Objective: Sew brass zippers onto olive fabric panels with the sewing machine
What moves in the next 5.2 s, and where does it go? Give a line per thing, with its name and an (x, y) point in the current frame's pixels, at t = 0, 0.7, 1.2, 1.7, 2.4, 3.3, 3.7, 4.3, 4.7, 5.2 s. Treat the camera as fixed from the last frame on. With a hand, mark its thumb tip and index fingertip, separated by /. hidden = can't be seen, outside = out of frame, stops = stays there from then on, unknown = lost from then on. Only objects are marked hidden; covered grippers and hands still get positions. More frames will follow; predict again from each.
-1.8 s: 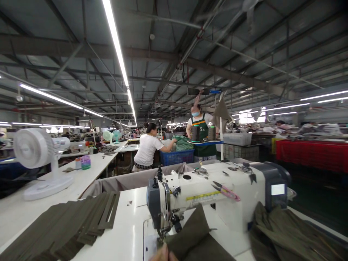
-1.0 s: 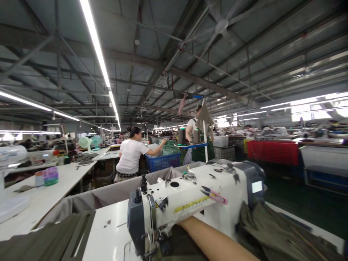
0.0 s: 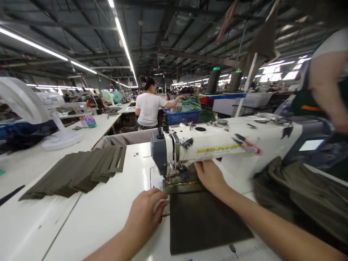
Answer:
olive fabric panel with brass zipper: (204, 214) (200, 214) (200, 211) (200, 211) (200, 208) (199, 209) (198, 207) (180, 223) (188, 239) (203, 215)
left hand: (166, 200)/(171, 200) (167, 191)/(171, 190) (171, 190)/(173, 191) (168, 189)/(170, 191) (166, 183)/(167, 187) (169, 188)/(170, 191) (170, 186)/(169, 189) (174, 214)/(181, 210) (182, 211)/(181, 210) (173, 187)/(170, 187)

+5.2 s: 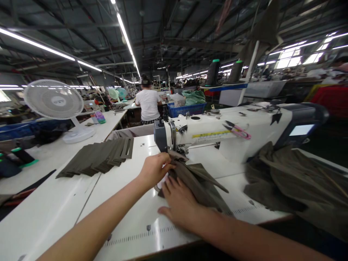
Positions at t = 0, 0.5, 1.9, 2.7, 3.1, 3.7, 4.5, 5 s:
olive fabric panel with brass zipper: (197, 187) (196, 187) (197, 194) (198, 198) (193, 192) (196, 184) (195, 175) (193, 167)
left hand: (173, 167)/(170, 166) (170, 189)/(173, 194) (168, 185)/(171, 184) (171, 181)/(177, 177) (170, 179)/(176, 175) (173, 197)/(180, 192) (172, 186)/(178, 183) (171, 175)/(175, 173)

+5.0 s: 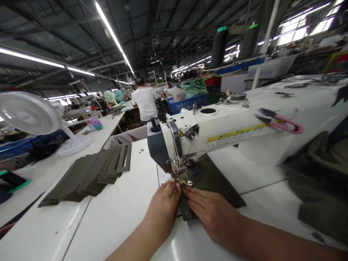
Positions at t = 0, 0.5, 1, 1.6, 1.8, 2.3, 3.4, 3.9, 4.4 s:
olive fabric panel with brass zipper: (209, 181) (205, 181) (206, 181) (205, 180) (206, 177) (204, 174) (199, 170) (199, 168) (195, 171)
left hand: (179, 195)/(185, 192) (178, 198)/(184, 194) (176, 196)/(182, 193) (179, 205)/(187, 200) (179, 201)/(186, 197) (175, 195)/(183, 190) (177, 190)/(180, 188) (175, 186)/(179, 187) (174, 185)/(177, 186)
right hand: (195, 207)/(182, 203) (192, 214)/(181, 204) (182, 174)/(184, 176) (196, 215)/(184, 201) (194, 208)/(183, 197) (190, 197)/(182, 189) (185, 189)/(180, 181) (186, 182)/(182, 184) (185, 185)/(184, 175)

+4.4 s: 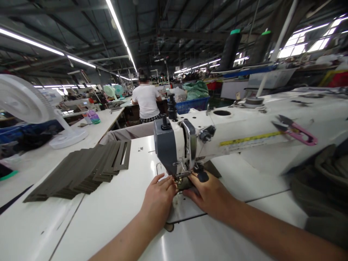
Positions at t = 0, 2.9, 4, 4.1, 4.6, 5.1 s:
olive fabric panel with brass zipper: (198, 174) (226, 212) (215, 210) (215, 209) (217, 208) (218, 208)
left hand: (176, 187)/(178, 188) (179, 201)/(180, 195) (176, 188)/(180, 190) stops
right hand: (186, 187)/(186, 177) (208, 154)/(206, 154) (188, 185)/(183, 185) (188, 185)/(183, 185) (188, 182)/(186, 190) (188, 184)/(183, 183)

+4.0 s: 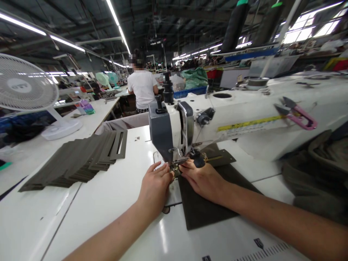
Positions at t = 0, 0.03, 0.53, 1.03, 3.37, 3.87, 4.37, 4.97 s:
right hand: (184, 172)/(179, 173) (184, 172)/(179, 173) (183, 170)/(181, 177) (184, 172)/(178, 171) outside outside unknown

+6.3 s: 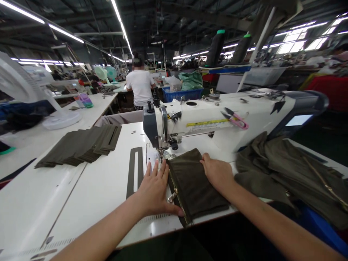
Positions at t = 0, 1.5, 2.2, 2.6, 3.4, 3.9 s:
olive fabric panel with brass zipper: (195, 185) (195, 187) (192, 185) (192, 185) (198, 191) (195, 187)
olive slotted fabric strip: (135, 173) (135, 173) (146, 205) (151, 203) (176, 201) (171, 194)
left hand: (185, 218)/(169, 165) (192, 224)/(174, 170) (140, 245)/(148, 203) (136, 197)/(145, 185) (165, 181)/(170, 180) (163, 181)/(167, 179)
right hand: (203, 160)/(203, 160) (188, 170)/(186, 153) (177, 177)/(169, 166) (177, 180)/(170, 167) (180, 185)/(169, 172) (171, 178)/(166, 165)

